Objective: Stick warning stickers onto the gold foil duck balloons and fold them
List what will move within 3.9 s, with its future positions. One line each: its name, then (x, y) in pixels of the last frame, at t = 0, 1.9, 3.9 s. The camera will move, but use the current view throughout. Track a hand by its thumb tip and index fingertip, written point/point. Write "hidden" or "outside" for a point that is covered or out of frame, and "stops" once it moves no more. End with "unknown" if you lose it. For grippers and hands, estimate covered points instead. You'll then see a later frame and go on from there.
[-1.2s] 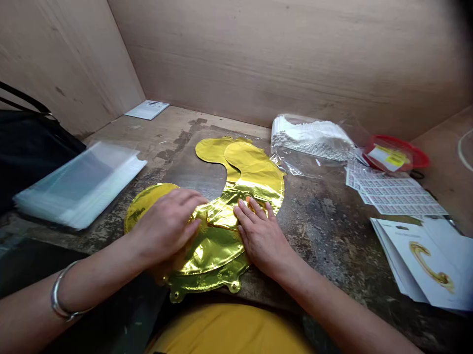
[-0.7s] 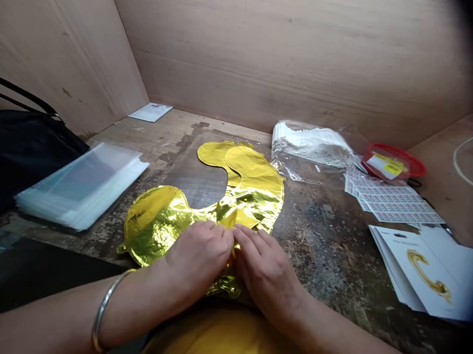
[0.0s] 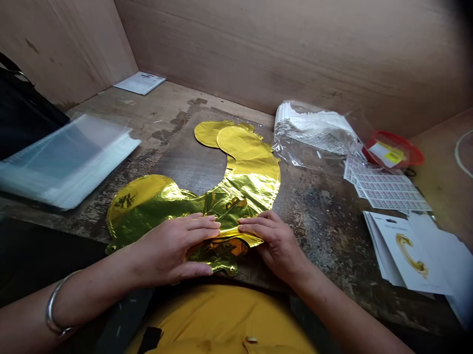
gold foil balloon: (231, 233) (420, 245) (224, 248)
white printed packaging card: (409, 252) (409, 252) (224, 213)
left hand: (210, 274)/(222, 234) (285, 188)/(293, 179) (195, 224)/(213, 207)
right hand: (251, 233)/(237, 231) outside/(442, 275) unknown

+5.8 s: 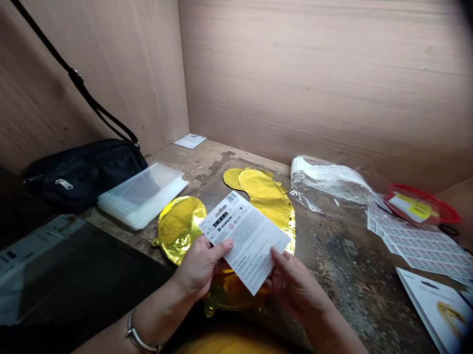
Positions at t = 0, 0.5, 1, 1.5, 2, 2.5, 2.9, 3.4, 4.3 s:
white printed packaging card: (245, 239) (265, 237) (284, 235) (358, 262) (344, 275) (325, 267) (330, 262) (320, 272) (316, 258)
clear plastic sleeve: (142, 192) (149, 190) (142, 169) (247, 242) (251, 240) (249, 240) (251, 239) (252, 241) (285, 242)
left hand: (240, 241)/(240, 235) (145, 188)/(148, 182) (153, 175)/(149, 180) (263, 249)/(271, 240) (270, 263)/(276, 238) (271, 264)/(275, 237) (271, 264)/(274, 237) (271, 264)/(276, 238) (281, 241)/(290, 214)

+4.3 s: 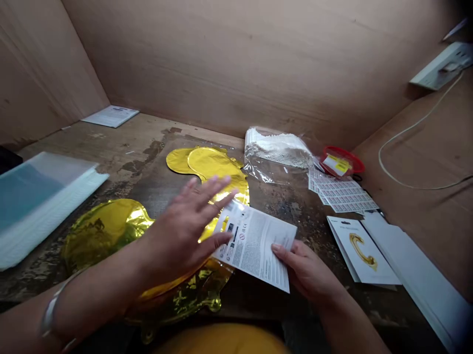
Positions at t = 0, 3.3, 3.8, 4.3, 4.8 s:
white printed packaging card: (255, 244) hidden hidden hidden (206, 231)
clear plastic sleeve: (225, 231) hidden hidden hidden (206, 236)
white straw: hidden hidden hidden (279, 165) (270, 268)
right hand: (272, 244)/(259, 243) (268, 173)/(269, 178) (273, 140)/(273, 140) (276, 157)/(278, 156) (307, 301)/(304, 298)

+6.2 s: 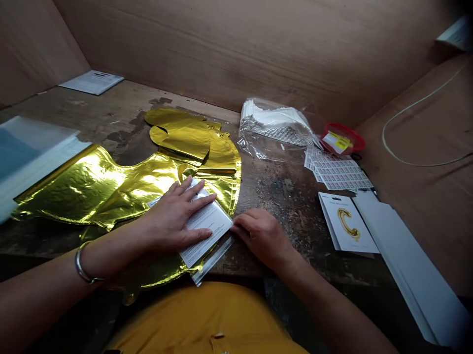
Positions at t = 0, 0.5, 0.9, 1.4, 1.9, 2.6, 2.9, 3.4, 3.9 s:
white printed packaging card: (196, 221) (195, 222) (192, 225) (193, 202) (191, 200) (189, 201) (190, 200) (205, 208) (211, 208)
clear plastic sleeve: (198, 228) (199, 228) (193, 229) (193, 206) (192, 204) (189, 205) (191, 204) (206, 213) (211, 213)
left hand: (210, 232)/(215, 196) (207, 232)/(215, 199) (201, 225)/(211, 198) (171, 252)/(187, 242) (174, 257)/(192, 243) (174, 259)/(190, 243) (174, 258)/(190, 242) (183, 249)/(186, 253) (195, 250)/(207, 238)
right hand: (234, 228)/(237, 231) (234, 225)/(233, 228) (231, 230)/(223, 226) (210, 243)/(199, 234) (194, 248)/(188, 249) (197, 247)/(193, 250) (188, 251)/(188, 254) (277, 252)/(280, 261) (296, 293)/(293, 287)

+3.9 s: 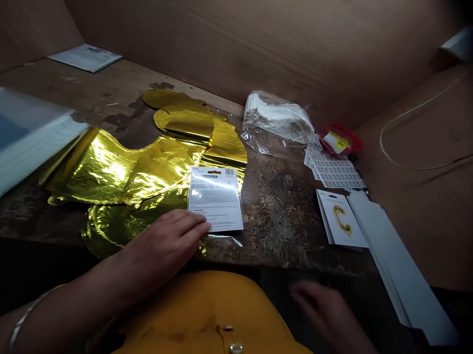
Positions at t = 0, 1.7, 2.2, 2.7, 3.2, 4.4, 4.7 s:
gold foil balloon: (170, 169) (170, 169) (170, 169) (170, 169) (193, 152) (210, 195) (193, 186)
white printed packaging card: (215, 199) (189, 169) (86, 48) (81, 55) stops
clear plastic sleeve: (215, 204) (189, 169) (86, 48) (81, 55) stops
left hand: (198, 239)/(210, 228) (180, 190)/(200, 172) (83, 52)/(74, 39) (123, 98)/(123, 102) (125, 150)/(122, 159) (199, 200)/(214, 198) unknown
right hand: (291, 282)/(288, 277) (212, 169)/(192, 187) unknown

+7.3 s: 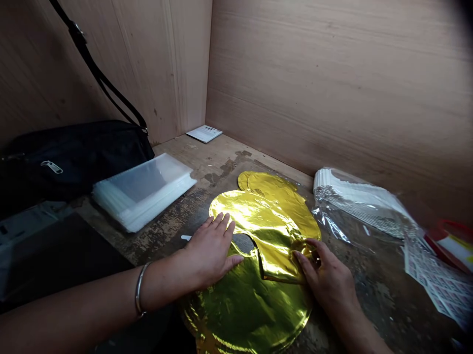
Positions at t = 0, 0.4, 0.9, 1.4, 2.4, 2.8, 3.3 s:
gold foil balloon: (272, 237) (266, 229) (272, 228) (274, 228) (300, 229) (310, 273) (289, 304)
left hand: (243, 256)/(235, 222) (242, 256)/(235, 223) (239, 255)/(235, 225) (228, 199)/(224, 191) (297, 181)/(299, 183) (285, 336)/(304, 334) outside
right hand: (298, 251)/(304, 244) (290, 256)/(293, 238) (270, 305)/(258, 263) (268, 309)/(257, 266) (322, 193)/(320, 174) (355, 352)/(327, 325) outside/(298, 348)

